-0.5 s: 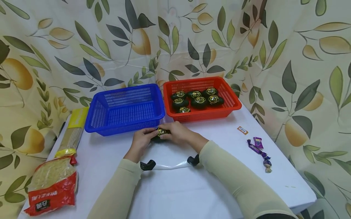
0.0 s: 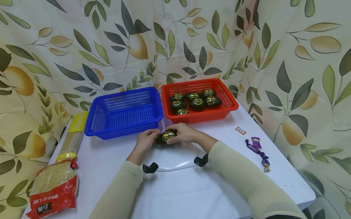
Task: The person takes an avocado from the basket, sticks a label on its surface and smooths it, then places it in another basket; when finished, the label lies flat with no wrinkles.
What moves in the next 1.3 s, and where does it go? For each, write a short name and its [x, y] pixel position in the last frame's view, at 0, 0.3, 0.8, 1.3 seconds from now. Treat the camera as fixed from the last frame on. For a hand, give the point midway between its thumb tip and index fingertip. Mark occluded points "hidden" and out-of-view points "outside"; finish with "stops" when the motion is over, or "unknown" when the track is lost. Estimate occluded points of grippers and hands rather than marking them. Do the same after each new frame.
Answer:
dark green avocado with gold label: [167, 137] [185, 137] [203, 106] [198, 102]
left hand: [166, 130] [177, 125] [183, 116] [181, 116]
right hand: [172, 136] [190, 135] [209, 104] [204, 100]

